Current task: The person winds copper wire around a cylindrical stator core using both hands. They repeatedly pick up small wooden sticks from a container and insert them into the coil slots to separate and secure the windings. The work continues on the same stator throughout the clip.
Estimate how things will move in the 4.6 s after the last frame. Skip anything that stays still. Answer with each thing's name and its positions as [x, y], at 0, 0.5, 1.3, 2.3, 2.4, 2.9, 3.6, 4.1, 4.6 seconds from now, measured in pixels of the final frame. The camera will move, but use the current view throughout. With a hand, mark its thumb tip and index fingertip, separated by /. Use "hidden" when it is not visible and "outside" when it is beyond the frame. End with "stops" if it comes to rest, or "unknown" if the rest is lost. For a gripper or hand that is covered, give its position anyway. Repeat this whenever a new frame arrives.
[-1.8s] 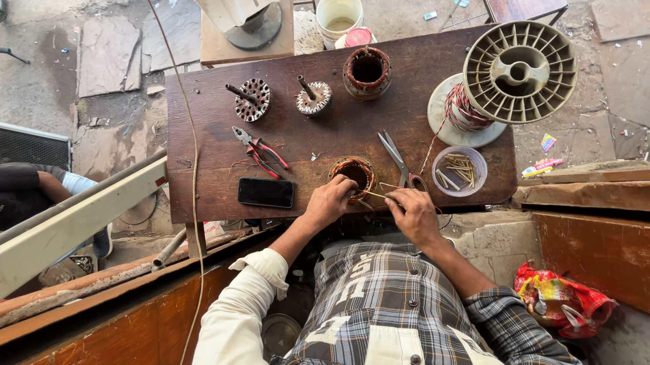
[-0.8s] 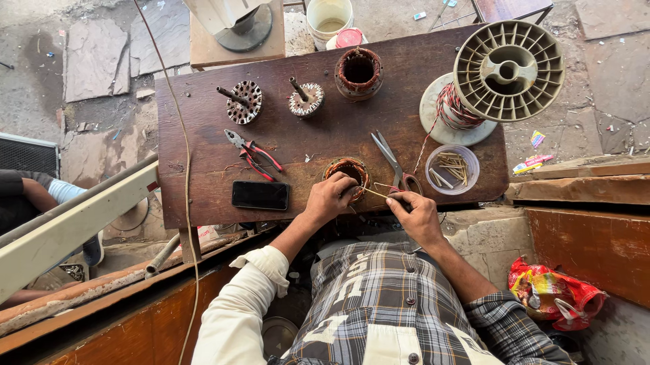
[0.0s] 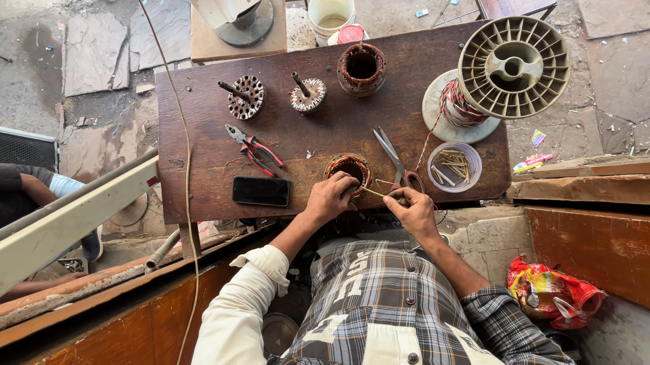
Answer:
bunch of lead wires with yellowish sleeves: [376, 192] [372, 193] [371, 192] [365, 197] [365, 198] [363, 197] [369, 195] [370, 196] [367, 191]
left hand: [353, 190]/[356, 183] [353, 191]/[354, 185] [350, 211]/[340, 206] [363, 198]/[367, 202] [364, 197]/[367, 202] [349, 208]/[352, 190] [350, 200]/[353, 191] stops
right hand: [387, 199]/[390, 199] [382, 200]/[385, 197] [374, 195]/[373, 189] [369, 202]/[366, 195] [369, 203]/[366, 196] [370, 201]/[366, 195] [390, 190]/[390, 179] [386, 213]/[386, 206] [383, 202]/[391, 175]

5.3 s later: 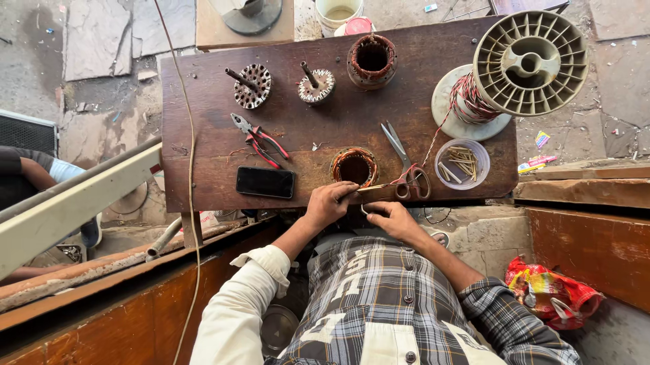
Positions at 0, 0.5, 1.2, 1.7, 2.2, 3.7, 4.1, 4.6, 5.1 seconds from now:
left hand: [353, 196]/[356, 186] [355, 195]/[358, 186] [352, 199]/[358, 184] [355, 199]/[358, 184] [358, 197]/[360, 186] [366, 193]/[367, 185] [365, 194]/[368, 184] [368, 195]/[370, 187] [371, 196]/[372, 187]
right hand: [366, 216]/[363, 203] [372, 209]/[367, 196] [365, 201]/[362, 191] [365, 197]/[367, 190] [377, 199]/[382, 187] [371, 183]/[371, 177] [372, 182]/[372, 176] [375, 182]/[376, 178] [374, 187]/[372, 182]

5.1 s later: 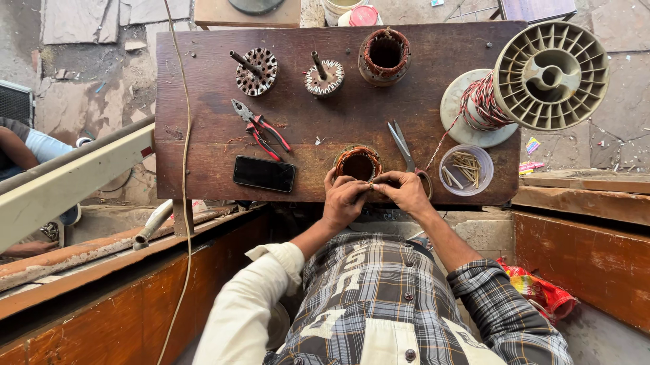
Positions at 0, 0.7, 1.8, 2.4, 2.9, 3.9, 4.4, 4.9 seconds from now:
bunch of lead wires with yellowish sleeves: [372, 186] [362, 185] [365, 186] [365, 184] [372, 179] [380, 186] [376, 191] [360, 175]
left hand: [369, 193]/[371, 184] [340, 187]/[345, 181] [351, 194]/[356, 183] [361, 194]/[358, 179] [365, 189]/[367, 176] [370, 188]/[371, 180] [364, 192]/[365, 184] [350, 178]/[348, 171]
right hand: [373, 184]/[371, 179] [370, 184]/[369, 179] [372, 184]/[370, 179] [370, 180]/[369, 176] [371, 181]/[370, 175] [398, 197]/[398, 185] [425, 241]/[425, 237] [391, 237]/[391, 231]

